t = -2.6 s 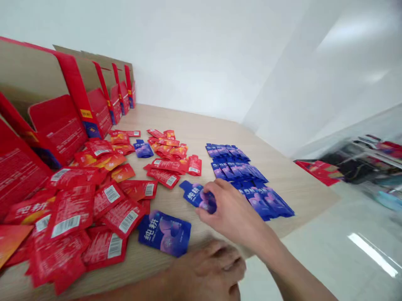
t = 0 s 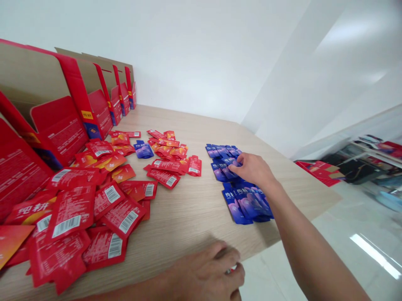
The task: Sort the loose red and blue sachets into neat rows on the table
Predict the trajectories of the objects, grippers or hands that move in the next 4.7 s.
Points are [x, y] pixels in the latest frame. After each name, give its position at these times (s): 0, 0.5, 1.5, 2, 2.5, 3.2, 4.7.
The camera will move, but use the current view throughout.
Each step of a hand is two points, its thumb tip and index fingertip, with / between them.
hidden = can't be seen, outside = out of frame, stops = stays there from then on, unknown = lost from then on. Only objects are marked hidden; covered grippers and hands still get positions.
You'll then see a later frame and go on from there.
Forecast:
blue sachet: [143, 150] [143, 150] [137, 148] [131, 147] [232, 135] [243, 168] hidden
right hand: [231, 165]/[237, 164] [225, 168]/[235, 166] [136, 153]/[144, 148] [130, 152]/[138, 145] [227, 141]/[234, 142] [236, 165]/[246, 168] unknown

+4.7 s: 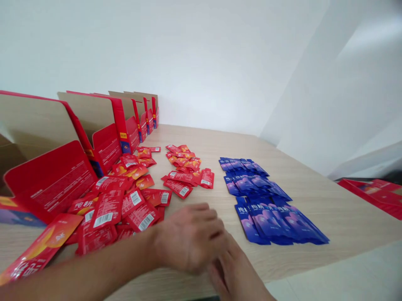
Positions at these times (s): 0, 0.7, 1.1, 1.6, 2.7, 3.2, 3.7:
red sachet: [207, 179] [207, 179] [207, 179] [207, 179] [207, 164] [212, 161] [211, 161]
left hand: [223, 243]/[215, 243] [199, 172]/[197, 165] [193, 176]/[192, 164] [195, 182]/[198, 171] [209, 171]/[206, 169] [216, 166]/[214, 161] [192, 163]/[189, 160]

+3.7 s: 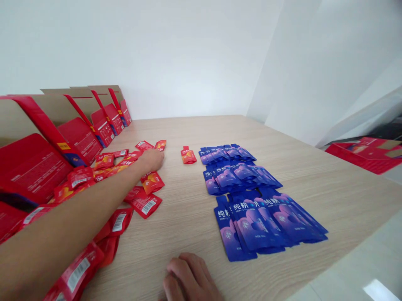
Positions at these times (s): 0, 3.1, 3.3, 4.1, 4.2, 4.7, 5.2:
red sachet: [160, 146] [175, 157] stops
left hand: [165, 163]/[161, 160] [157, 159]/[155, 155] [158, 158]/[155, 154] [167, 162]/[162, 158] [167, 162]/[162, 158] [165, 163]/[161, 158] [143, 182]/[150, 168]

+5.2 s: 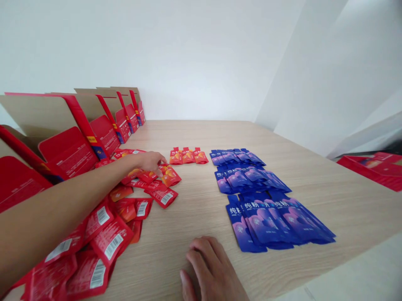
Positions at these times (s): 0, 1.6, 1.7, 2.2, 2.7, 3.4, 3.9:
red sachet: [158, 168] [165, 156] stops
red sachet: [170, 176] [170, 176] [172, 178] [198, 188] [206, 180] [202, 182] [202, 182]
red sachet: [161, 193] [161, 193] [161, 193] [161, 193] [161, 193] [160, 202] [175, 204]
left hand: [160, 176]/[165, 165] [169, 155]/[165, 153] [172, 166]/[168, 165] [203, 200]/[200, 194] [209, 190]/[211, 180] [156, 210]/[171, 190] [172, 192]/[177, 197]

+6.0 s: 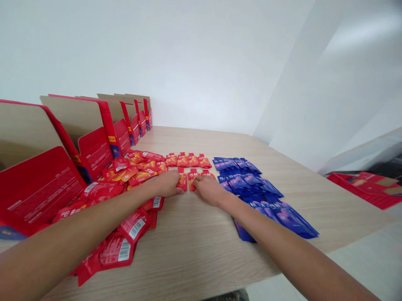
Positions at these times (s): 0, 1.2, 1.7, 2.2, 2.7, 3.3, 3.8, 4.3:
red sachet: hidden [162, 169] [159, 172] [165, 178] [168, 181] [166, 178] stops
left hand: [183, 191]/[179, 185] [159, 175]/[159, 165] [164, 177]/[162, 172] [175, 168]/[169, 163] [177, 172]/[172, 168] [159, 176]/[157, 168] [153, 190]/[157, 187] [157, 171]/[176, 181]
right hand: [193, 194]/[194, 187] [176, 224]/[170, 209] [175, 226]/[172, 219] [175, 225]/[172, 218] [175, 225]/[171, 217] [148, 221]/[159, 211] [138, 233]/[137, 233] [157, 197]/[161, 205]

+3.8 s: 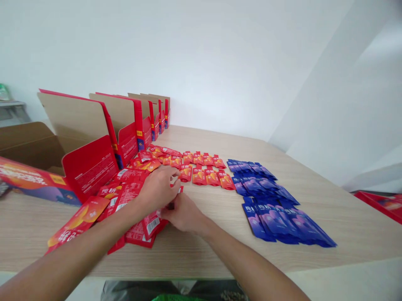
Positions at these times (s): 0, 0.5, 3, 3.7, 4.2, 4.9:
red sachet: hidden hidden [173, 139] [209, 202] [228, 203] [229, 205]
left hand: [176, 179]/[179, 177] [186, 162]/[199, 173] unknown
right hand: [162, 214]/[162, 213] [182, 184]/[187, 192] [171, 148]/[171, 134] [208, 212]/[212, 208] [225, 204]/[234, 201] [225, 210]/[227, 202]

